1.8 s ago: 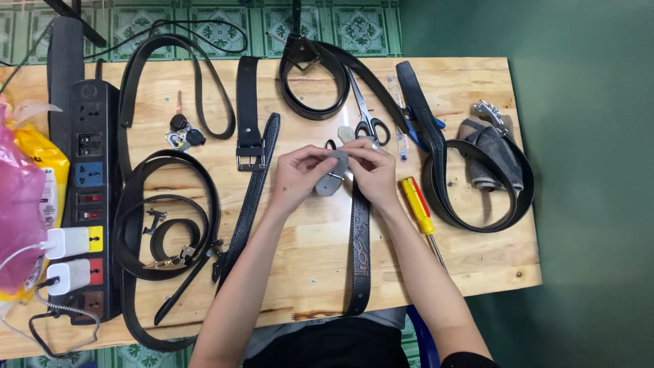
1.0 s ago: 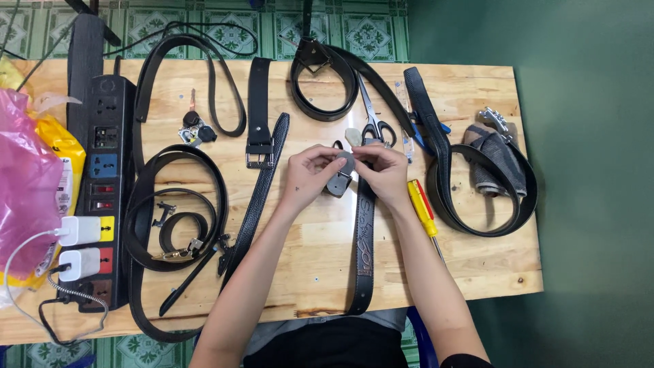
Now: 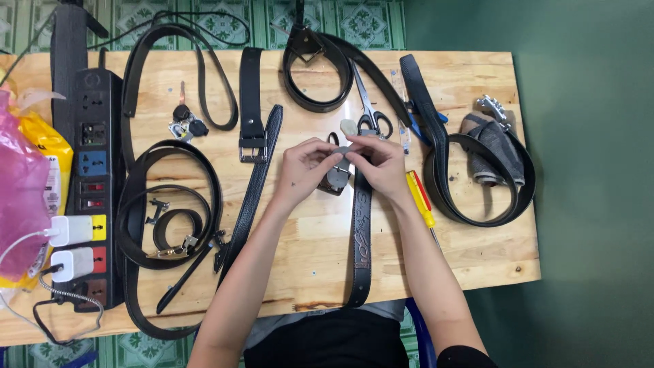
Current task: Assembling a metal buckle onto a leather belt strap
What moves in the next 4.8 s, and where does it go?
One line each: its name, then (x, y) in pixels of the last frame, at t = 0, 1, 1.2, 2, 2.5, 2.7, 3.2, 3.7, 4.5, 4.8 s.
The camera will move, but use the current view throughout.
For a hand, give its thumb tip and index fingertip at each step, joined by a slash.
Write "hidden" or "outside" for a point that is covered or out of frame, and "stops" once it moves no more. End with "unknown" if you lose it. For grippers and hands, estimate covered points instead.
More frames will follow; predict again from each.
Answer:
metal buckle with leather tab: (336, 174) (326, 161) (327, 166) (303, 196) (299, 202) (300, 202) (299, 201) (296, 199) (347, 142) (339, 142)
black leather belt strap with lettering: (362, 235) (361, 221) (368, 223) (393, 234) (391, 235) (392, 235) (389, 237) (384, 239) (355, 232) (352, 233)
left hand: (340, 155)/(340, 148) (329, 150)/(326, 143) (331, 155)/(331, 145) (319, 183)/(327, 177) (312, 189)/(335, 171) (312, 186)/(333, 169) (312, 186)/(333, 170) (307, 163)/(336, 161) (318, 179)/(322, 129) (325, 170)/(331, 168)
right hand: (345, 154)/(348, 135) (359, 149)/(375, 122) (364, 151)/(368, 130) (332, 199)/(322, 183) (328, 203)/(317, 189) (329, 202)/(318, 188) (326, 202)/(317, 188) (326, 210)/(321, 188) (350, 163)/(363, 135) (345, 161)/(354, 143)

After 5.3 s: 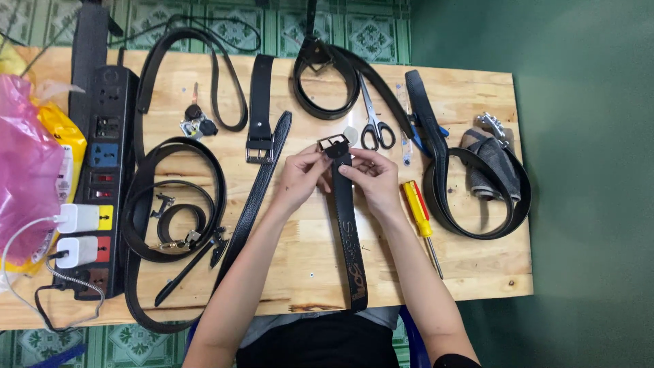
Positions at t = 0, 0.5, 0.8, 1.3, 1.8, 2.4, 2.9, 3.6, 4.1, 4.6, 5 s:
metal buckle with leather tab: (333, 146) (335, 154) (335, 155) (336, 160) (334, 157) (333, 156) (333, 154) (326, 141) (317, 151) stops
black leather belt strap with lettering: (347, 231) (347, 237) (345, 238) (346, 238) (344, 238) (345, 237) (344, 237) (337, 230) (329, 235) stops
left hand: (333, 158)/(340, 164) (331, 161)/(337, 173) (335, 167)/(341, 168) (339, 174)/(343, 173) (332, 173)/(338, 170) (330, 173)/(335, 164) (338, 184)/(337, 165) (328, 159)/(303, 150) (318, 161)/(301, 151) (327, 170)/(325, 161) (328, 177)/(325, 162)
right hand: (339, 172)/(351, 149) (337, 183)/(348, 158) (336, 180)/(346, 157) (351, 169)/(338, 164) (339, 179)/(336, 168) (334, 181)/(333, 172) (334, 181)/(333, 169) (379, 152)/(377, 147) (373, 155)/(374, 152) (376, 151)/(373, 150) (372, 149)/(374, 150)

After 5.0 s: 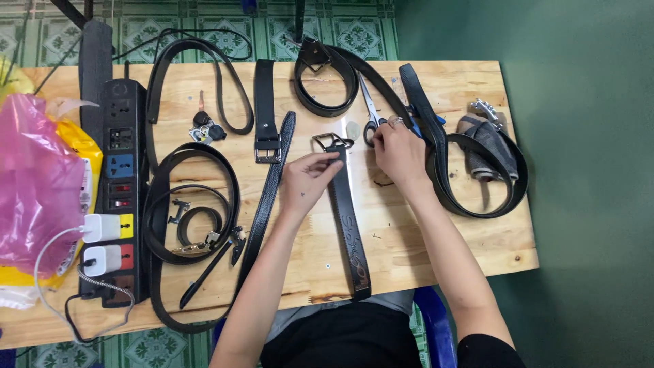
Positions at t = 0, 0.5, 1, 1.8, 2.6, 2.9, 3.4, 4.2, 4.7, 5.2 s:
right hand: (377, 139)/(379, 139) (346, 161)/(345, 157) stops

